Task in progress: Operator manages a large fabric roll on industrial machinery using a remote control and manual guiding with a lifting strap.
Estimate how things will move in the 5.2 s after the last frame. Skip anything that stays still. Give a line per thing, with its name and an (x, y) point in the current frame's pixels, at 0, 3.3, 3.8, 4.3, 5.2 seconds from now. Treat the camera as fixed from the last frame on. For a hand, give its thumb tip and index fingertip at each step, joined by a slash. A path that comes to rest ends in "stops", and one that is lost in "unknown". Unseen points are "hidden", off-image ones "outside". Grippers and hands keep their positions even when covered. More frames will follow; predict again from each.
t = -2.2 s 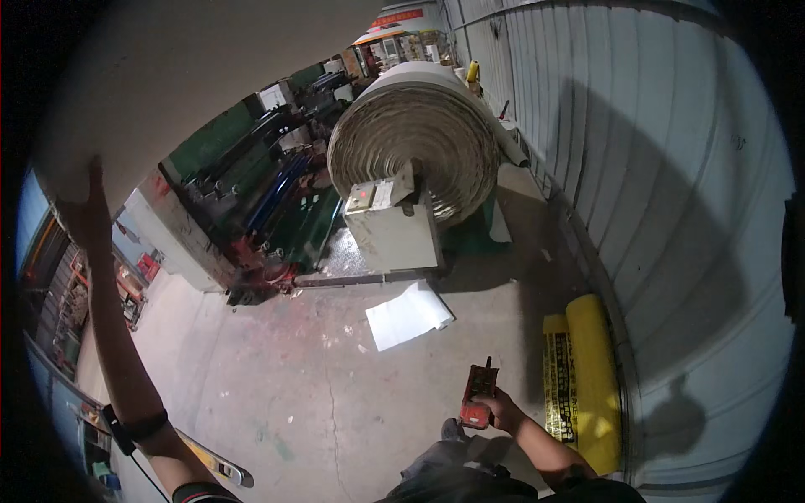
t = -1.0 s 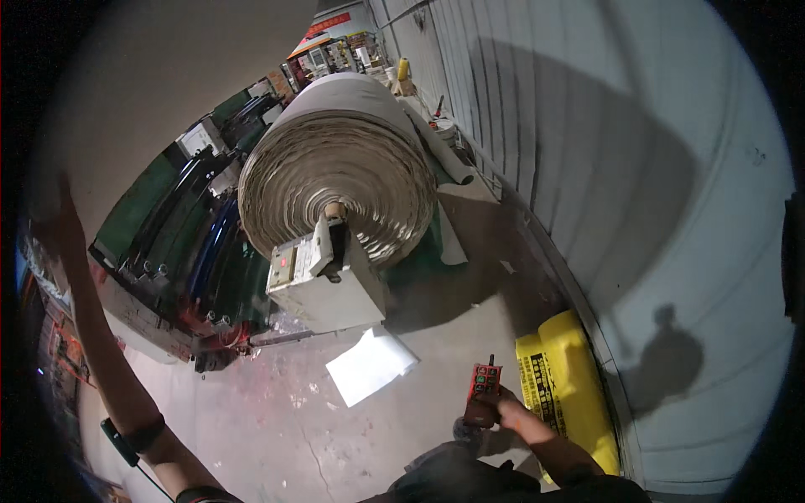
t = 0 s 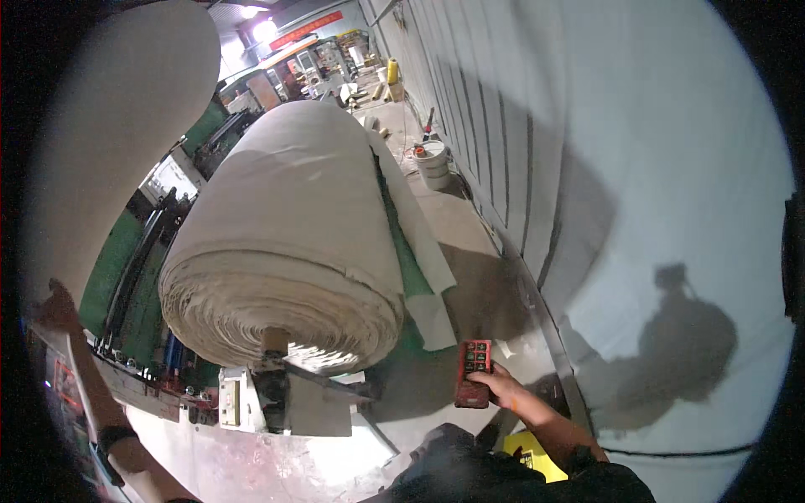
red remote control: (473, 373) (393, 119) (389, 115) (374, 117) (380, 111)
large white fabric roll: (107, 145) hidden hidden (299, 66) (268, 68)
right hand: (470, 378)/(468, 368) (392, 117)/(391, 121) (388, 114)/(388, 118) (373, 116)/(373, 119) (377, 111)/(377, 112)

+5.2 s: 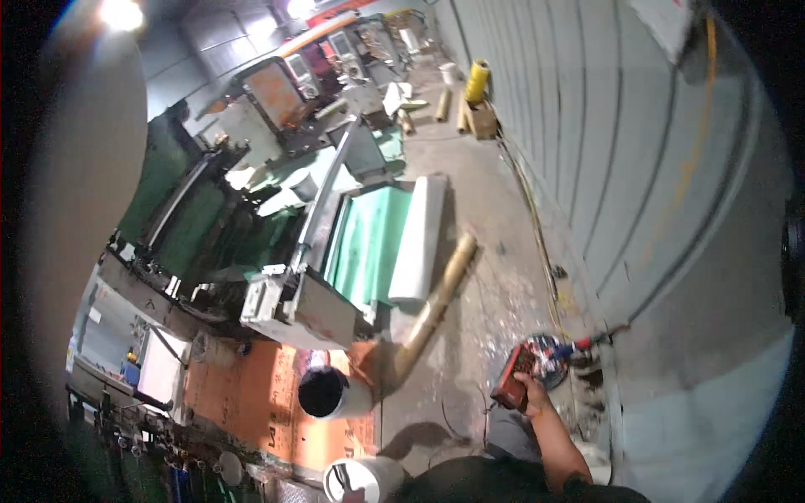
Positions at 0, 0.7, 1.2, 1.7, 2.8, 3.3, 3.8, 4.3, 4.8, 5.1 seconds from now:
red remote control: (516, 376) (499, 269) (476, 185) (474, 140) (442, 104) (448, 100) (436, 89) (430, 85) (430, 80) (434, 78)
large white fabric roll: (78, 214) (132, 126) (190, 90) (258, 56) (282, 50) (291, 38) (300, 27) (306, 24) hidden hidden
left hand: (366, 493)/(362, 494) (397, 394)/(397, 402) (398, 263)/(398, 270) (420, 255)/(421, 263) (381, 176)/(379, 185) (417, 171)/(418, 177) (405, 128)/(406, 136) (410, 136)/(411, 142) (400, 128)/(400, 131) (397, 121)/(396, 125)
right hand: (508, 375)/(503, 375) (505, 266)/(502, 269) (478, 183)/(477, 187) (473, 139)/(471, 142) (441, 102)/(440, 105) (446, 99)/(445, 102) (436, 88)/(435, 91) (430, 84)/(429, 87) (428, 80)/(427, 82) (433, 78)/(433, 80)

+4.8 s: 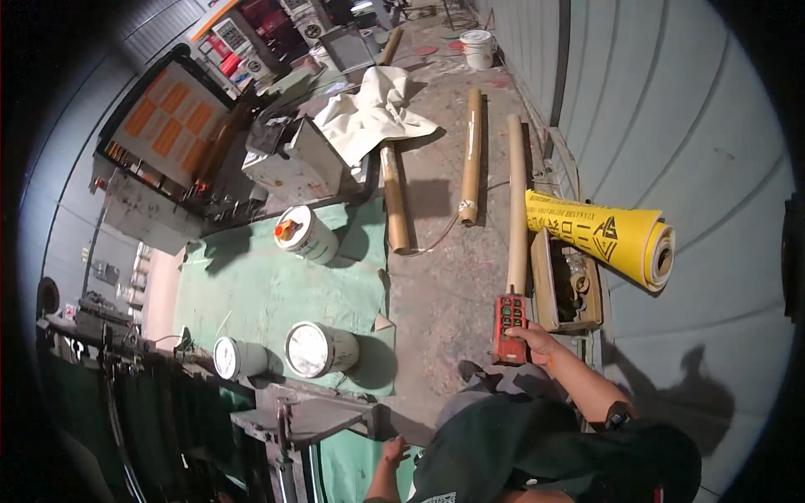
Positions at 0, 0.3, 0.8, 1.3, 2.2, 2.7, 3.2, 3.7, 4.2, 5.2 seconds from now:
red remote control: (509, 328) (519, 284) (508, 204) (489, 127) (471, 54) (452, 38) (409, 18) (393, 17) (383, 17) (372, 17)
left hand: (403, 446)/(403, 446) (389, 389)/(388, 390) (409, 361)/(408, 365) (390, 224)/(392, 230) (408, 117)/(407, 127) (421, 140)/(420, 144) (379, 69)/(380, 76) (397, 74)/(398, 79) (399, 44)/(401, 52) (366, 28)/(364, 34)
right hand: (503, 332)/(497, 328) (519, 284)/(513, 281) (504, 204)/(500, 203) (483, 126)/(481, 128) (469, 53)/(467, 56) (453, 37)/(451, 39) (409, 17)/(408, 19) (392, 16)/(391, 19) (383, 15)/(382, 19) (371, 15)/(371, 19)

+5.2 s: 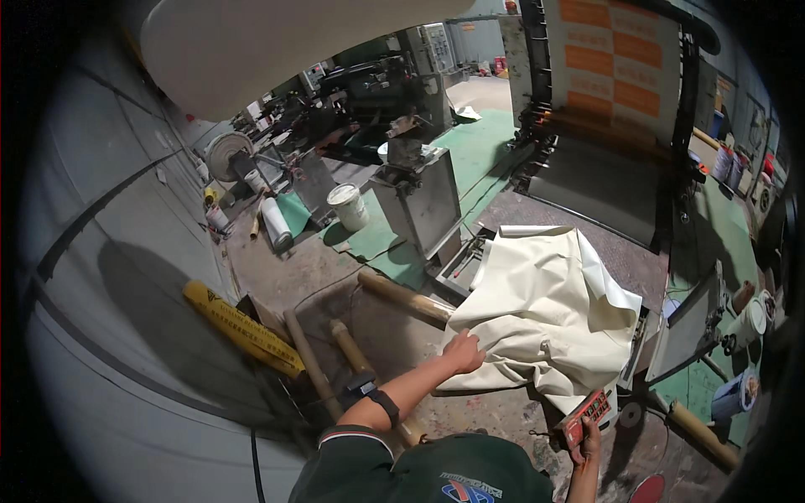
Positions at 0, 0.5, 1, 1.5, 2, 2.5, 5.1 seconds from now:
red remote control: (584, 419) (593, 430) (617, 440) (644, 446) (648, 435) (635, 421) (729, 419)
large white fabric roll: (277, 38) (272, 30) outside outside outside outside hidden
left hand: (483, 352)/(474, 342) (505, 323)/(499, 306) (564, 333)/(557, 313) (615, 278)/(608, 250) (498, 116)/(471, 68) (260, 2)/outside unknown
right hand: (588, 418)/(584, 412) (597, 429)/(596, 422) (619, 441)/(618, 433) (644, 449)/(643, 441) (648, 439)/(647, 429) (634, 425)/(632, 416) (742, 410)/(739, 402)

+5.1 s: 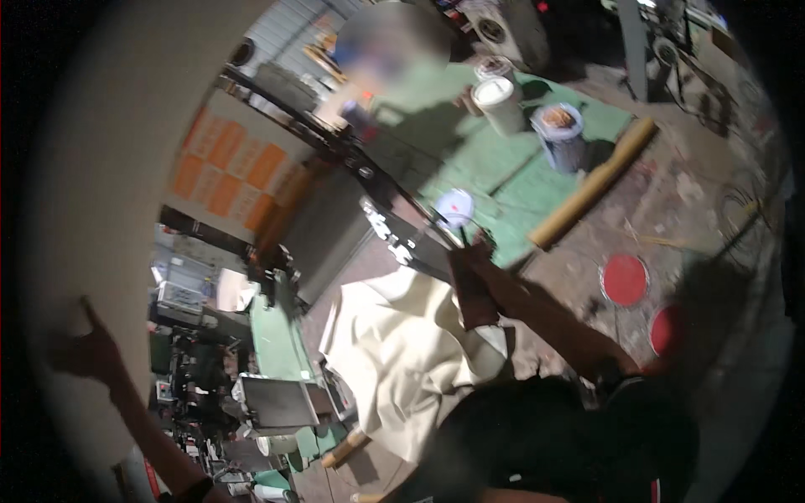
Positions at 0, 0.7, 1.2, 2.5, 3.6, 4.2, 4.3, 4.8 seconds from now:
red remote control: (474, 287) (468, 277) (464, 285) (481, 307) (485, 302) (457, 293) (456, 290) (446, 303)
large white fabric roll: (107, 189) (96, 171) (96, 222) (250, 303) (141, 276) (177, 305) (199, 296) (190, 324)
right hand: (477, 258)/(464, 261) (469, 258)/(458, 266) (463, 265)/(451, 274) (484, 291)/(474, 295) (483, 299)/(479, 288) (461, 283)/(454, 276) (457, 278)/(448, 276) (453, 285)/(447, 291)

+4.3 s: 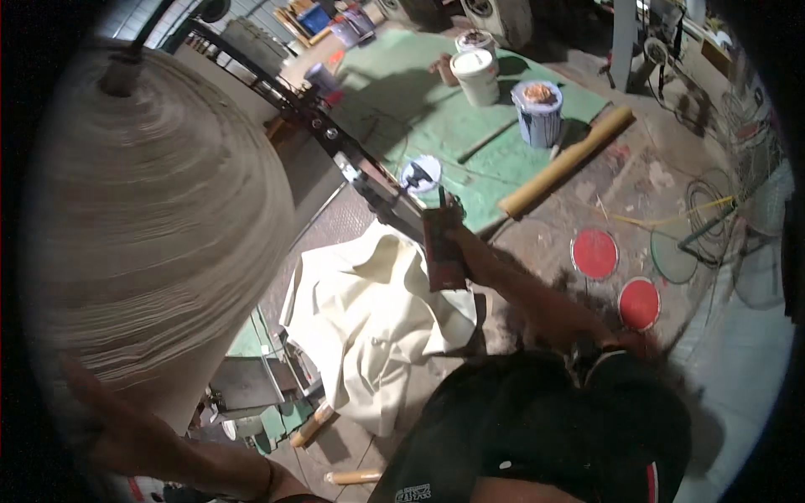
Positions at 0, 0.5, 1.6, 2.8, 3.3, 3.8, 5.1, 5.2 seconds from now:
red remote control: (444, 248) (431, 263) (425, 267) (443, 256) (454, 260) (455, 257) (471, 258) (470, 257)
large white fabric roll: (151, 239) (138, 288) (116, 310) (170, 284) (180, 262) (222, 245) (221, 262) (222, 265)
left hand: (101, 345)/(72, 372) (132, 373)/(81, 398) (218, 329)/(209, 331) (325, 367)/(306, 349) (153, 280)/(141, 256) (201, 253)/(191, 247) (298, 277)/(284, 279) (311, 280)/(297, 282)
right hand: (447, 234)/(434, 232) (440, 242)/(431, 250) (430, 250)/(419, 257) (447, 239)/(436, 245) (462, 242)/(452, 247) (464, 241)/(449, 246) (482, 241)/(468, 245) (481, 240)/(467, 245)

